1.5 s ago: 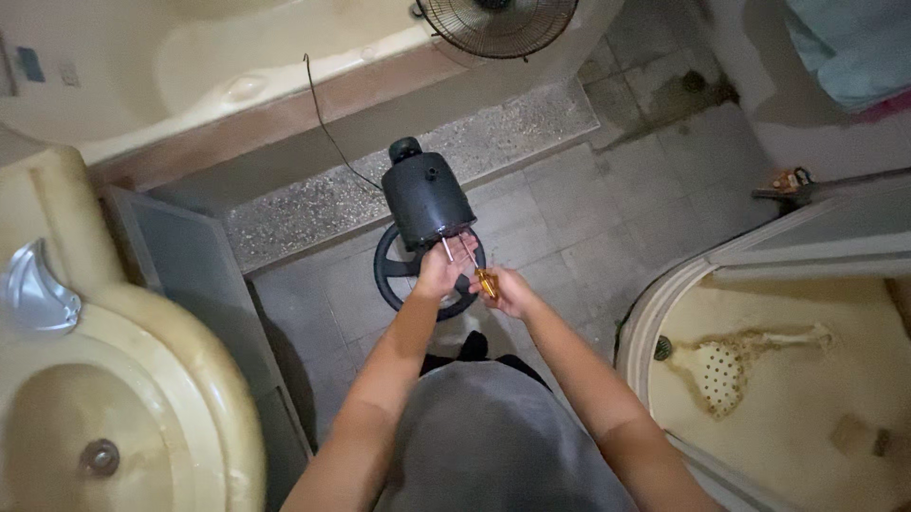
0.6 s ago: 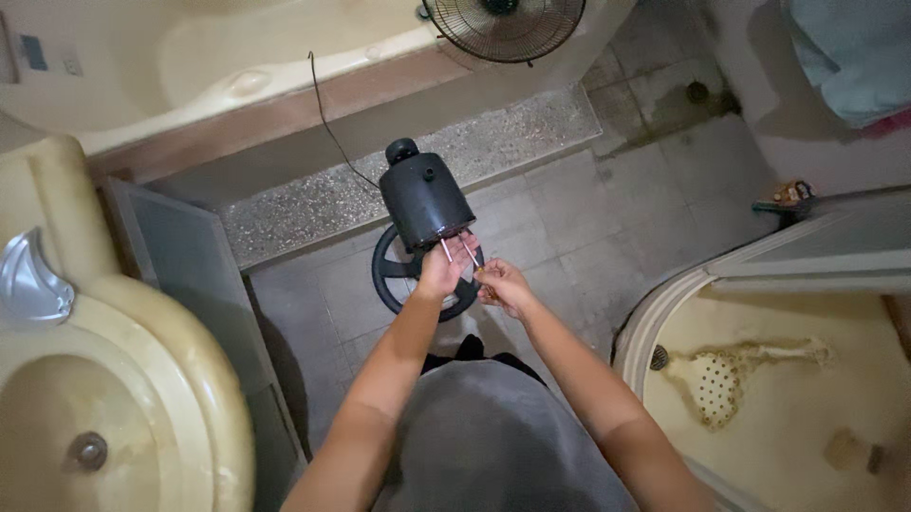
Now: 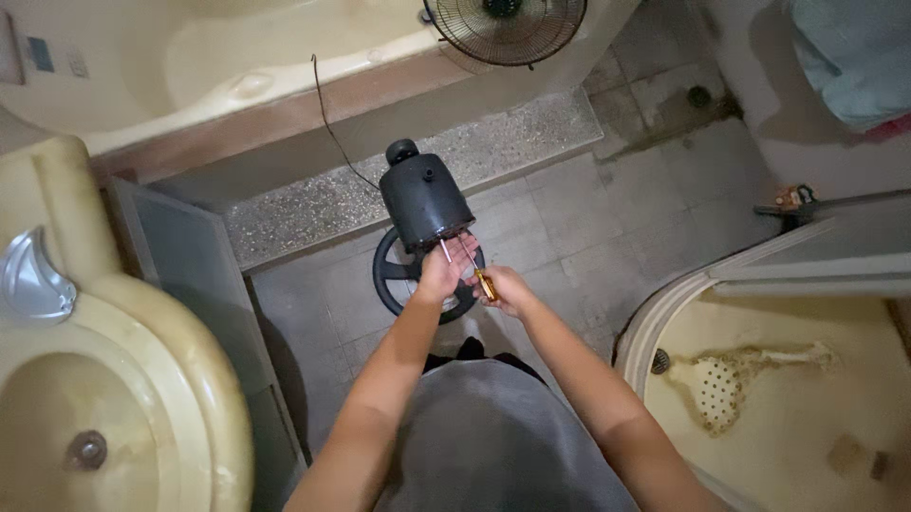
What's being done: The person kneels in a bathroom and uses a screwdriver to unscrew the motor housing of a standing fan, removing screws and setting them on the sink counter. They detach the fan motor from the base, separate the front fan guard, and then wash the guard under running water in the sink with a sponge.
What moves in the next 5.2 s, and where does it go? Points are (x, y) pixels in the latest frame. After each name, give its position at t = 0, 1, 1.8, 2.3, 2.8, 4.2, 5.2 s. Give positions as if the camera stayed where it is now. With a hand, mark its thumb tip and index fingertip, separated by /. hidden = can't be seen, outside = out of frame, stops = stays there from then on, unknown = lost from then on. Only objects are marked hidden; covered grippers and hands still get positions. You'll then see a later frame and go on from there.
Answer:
yellow-handled screwdriver: (481, 276) (480, 278) (486, 289) (481, 307) (390, 360) outside outside
small metal screw: hidden hidden hidden hidden (386, 359) outside outside
left hand: (450, 226)/(471, 222) (466, 227)/(472, 224) (468, 243)/(476, 242) (446, 293)/(455, 292) (384, 363)/(392, 355) outside outside
right hand: (476, 264)/(463, 277) (468, 271)/(473, 277) (470, 287)/(486, 291) (475, 316)/(478, 310) (387, 360)/(382, 357) outside outside

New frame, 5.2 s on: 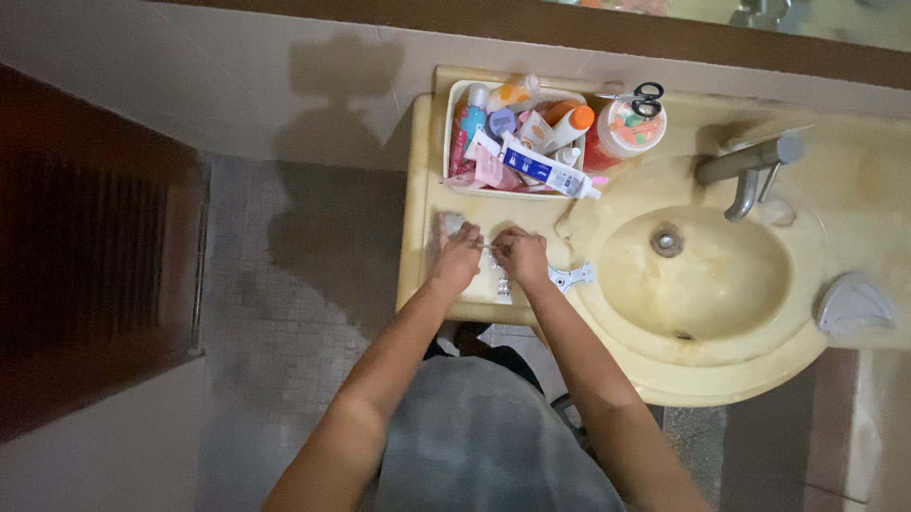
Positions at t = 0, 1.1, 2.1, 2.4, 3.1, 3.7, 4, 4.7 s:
yellow-handled screwdriver: (501, 249) (511, 224) (521, 225) stops
left hand: (475, 272)/(479, 237) (476, 267)/(474, 241) (522, 281)/(531, 247) (578, 356)/(604, 332) outside outside outside outside
right hand: (495, 253)/(496, 247) (517, 229)/(518, 224) (553, 290)/(565, 275) (609, 394)/(625, 389) outside outside outside outside

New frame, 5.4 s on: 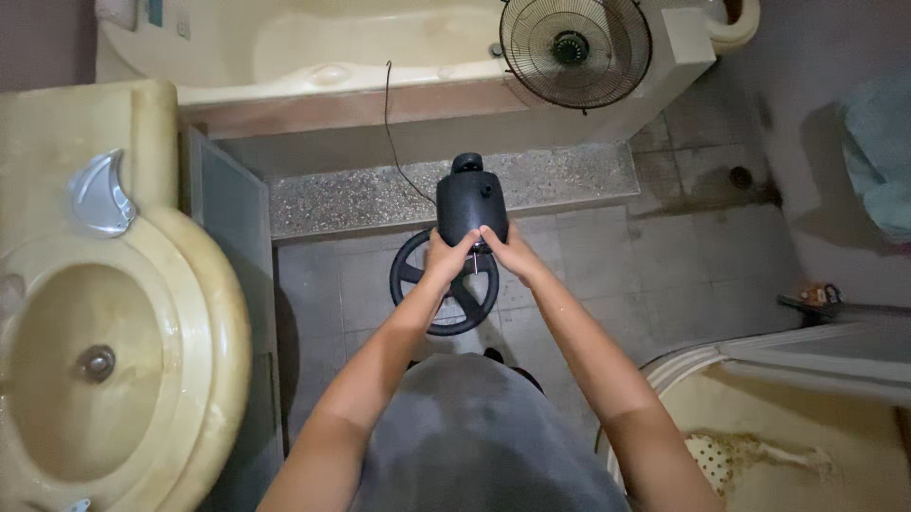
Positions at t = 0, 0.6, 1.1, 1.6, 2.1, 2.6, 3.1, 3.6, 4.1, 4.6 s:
round black motor cover: (475, 246) (475, 254) (473, 256) (475, 260) (472, 278) (442, 320) (352, 331) (248, 362) (166, 359) (108, 299)
left hand: (477, 232)/(447, 227) (466, 237)/(435, 224) (454, 236)/(424, 232) (440, 242)/(414, 244) (427, 261)/(412, 262) (420, 298)/(390, 293) (340, 325)/(335, 311) (231, 351)/(240, 342) (171, 367)/(145, 354) (140, 312)/(89, 333)
right hand: (479, 224)/(495, 214) (486, 232)/(506, 214) (489, 237)/(505, 213) (493, 230)/(514, 207) (497, 252)/(494, 254) (457, 326)/(458, 305) (382, 306)/(377, 274) (292, 316)/(287, 308) (230, 309)/(223, 309) (180, 275)/(169, 247)

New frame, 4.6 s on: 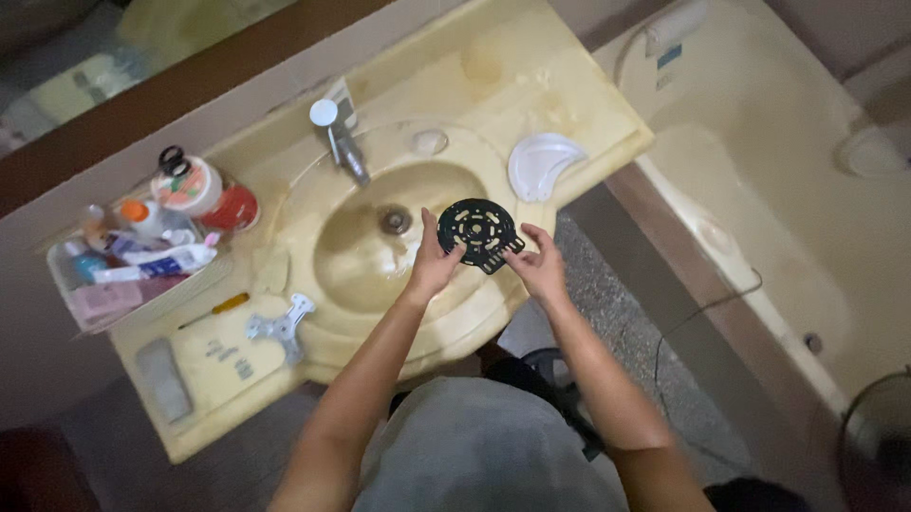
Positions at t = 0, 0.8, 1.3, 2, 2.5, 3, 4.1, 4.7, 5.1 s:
round black motor cover: (477, 232) (524, 107) (516, 107) (516, 100) (516, 100) (516, 100) hidden hidden hidden
left hand: (463, 244)/(423, 209) (505, 136)/(478, 115) (503, 154)/(479, 114) (486, 208)/(481, 155) (494, 325)/(515, 282) outside/(667, 507) outside outside/(902, 476) (842, 468)/(839, 432)
right hand: (508, 255)/(523, 229) (528, 160)/(551, 117) (518, 162)/(546, 114) (524, 200)/(559, 162) (538, 363)/(582, 337) outside outside outside outside

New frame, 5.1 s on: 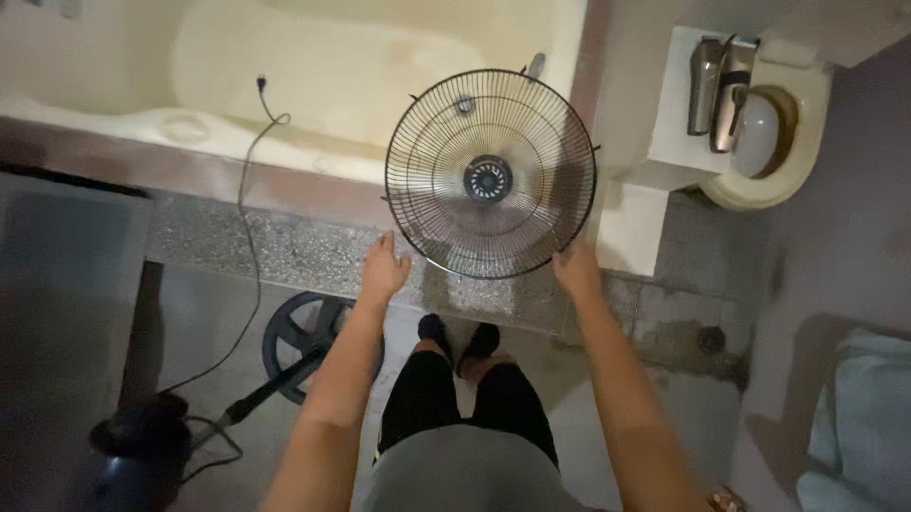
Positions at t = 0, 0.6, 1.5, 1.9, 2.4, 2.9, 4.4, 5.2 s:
wire fan guard with open center ring: (488, 178) (488, 179) (467, 198) (416, 241) (276, 403) outside outside outside
left hand: (411, 247)/(390, 217) (408, 222)/(398, 209) (360, 257)/(344, 239) (320, 354)/(293, 338) outside outside outside outside
right hand: (551, 251)/(563, 238) (553, 247)/(579, 232) (571, 263)/(569, 264) (558, 255)/(544, 243) (420, 290)/(405, 276) (146, 483)/(124, 461) outside outside

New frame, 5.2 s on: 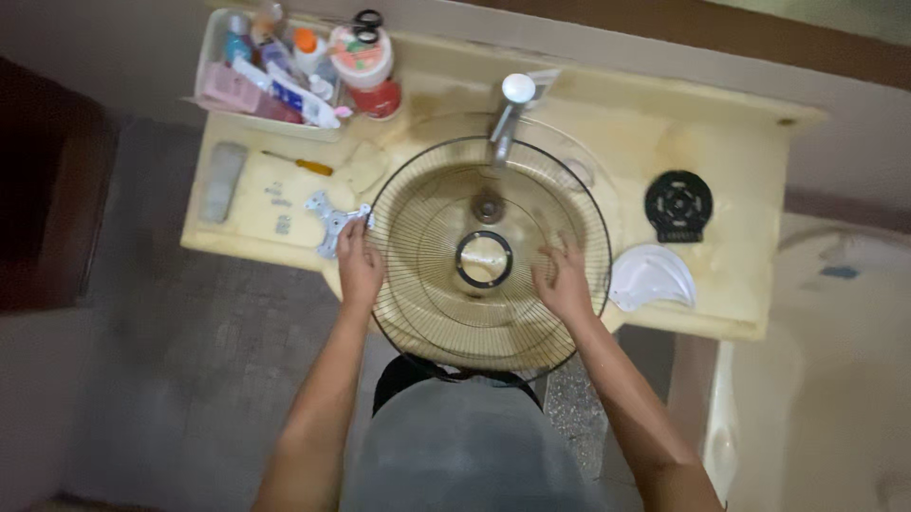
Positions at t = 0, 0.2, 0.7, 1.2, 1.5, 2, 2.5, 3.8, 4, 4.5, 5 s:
pale yellow sponge: (366, 165) (366, 165) (374, 167) (387, 171) (449, 212) (457, 228) (457, 228) (457, 228) (457, 228) (458, 233) (479, 201)
three-armed metal bracket: (336, 222) (336, 222) (336, 222) (336, 222) (336, 222) (336, 222) (337, 220) (324, 203) stops
left hand: (369, 249)/(361, 220) (372, 238)/(367, 210) (353, 238)/(350, 215) (392, 225)/(388, 202) (406, 226)/(404, 199) (349, 242)/(332, 224) (352, 254)/(342, 237) (455, 210)/(451, 178) (445, 208)/(439, 174) (394, 227)/(374, 205) (392, 213)/(405, 226)
right hand: (534, 269)/(542, 249) (456, 228)/(456, 215) (371, 175)/(371, 166) (399, 181)/(401, 173) (457, 224)/(458, 208) (392, 230)/(390, 216) (365, 219)/(361, 213) (500, 160)/(498, 142) (508, 143)/(506, 123) (470, 250)/(449, 225) (505, 226)/(491, 198)

